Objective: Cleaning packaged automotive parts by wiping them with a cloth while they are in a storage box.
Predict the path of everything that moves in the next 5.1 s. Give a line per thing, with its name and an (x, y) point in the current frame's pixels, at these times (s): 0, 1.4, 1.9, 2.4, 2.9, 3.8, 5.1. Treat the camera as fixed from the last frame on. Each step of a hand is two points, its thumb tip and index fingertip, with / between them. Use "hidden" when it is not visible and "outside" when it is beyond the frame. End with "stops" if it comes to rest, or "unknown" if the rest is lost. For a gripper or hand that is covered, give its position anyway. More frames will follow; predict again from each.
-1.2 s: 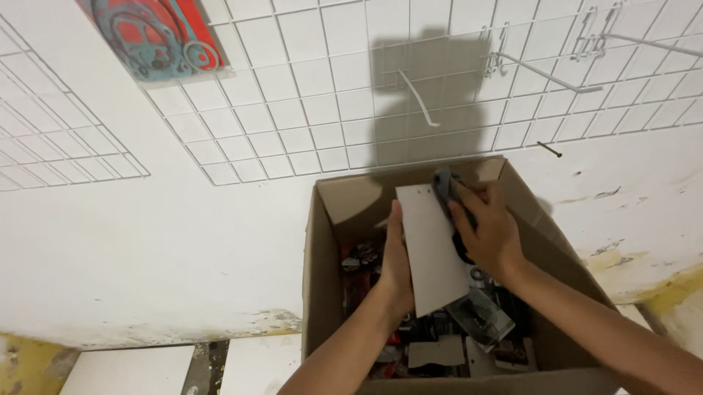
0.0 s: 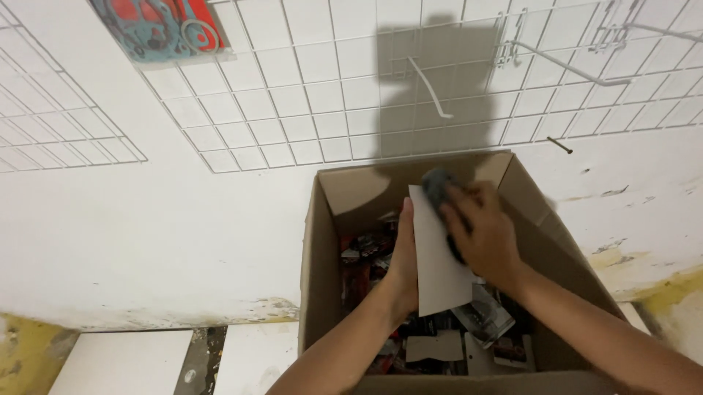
carded bearing package with white back: (438, 253) (436, 248) (437, 248) (439, 246) (431, 239) (391, 226) (427, 204)
gray cleaning cloth: (440, 195) (434, 201) (432, 223) (454, 184) (454, 180) (424, 248) (422, 220)
left hand: (405, 189)/(460, 206) (400, 197)/(446, 214) (396, 197)/(427, 210) (412, 198)/(446, 216) (394, 192)/(435, 204) (364, 187)/(384, 192) (399, 192)/(389, 189)
right hand: (444, 208)/(446, 192) (444, 220)/(445, 200) (440, 241)/(436, 223) (457, 196)/(461, 179) (453, 194)/(457, 176) (403, 288)/(404, 243) (431, 244)/(424, 220)

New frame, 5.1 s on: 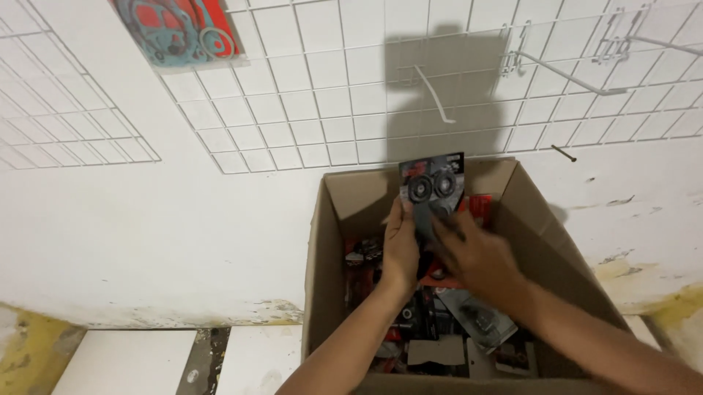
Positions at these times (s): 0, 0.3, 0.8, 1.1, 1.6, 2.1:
carded bearing package with white back: (436, 206) (450, 222) (460, 239) (459, 252) (459, 232) (439, 205)
gray cleaning cloth: (431, 223) (438, 209) (437, 206) (451, 201) (438, 212) (434, 220)
left hand: (408, 194)/(398, 191) (425, 202)/(416, 195) (440, 221)/(432, 205) (452, 218)/(442, 208) (445, 224)/(436, 201) (409, 192)/(400, 188)
right hand: (439, 247)/(432, 223) (450, 234)/(447, 217) (446, 230)/(444, 207) (455, 222)/(457, 204) (440, 231)/(439, 210) (440, 249)/(437, 223)

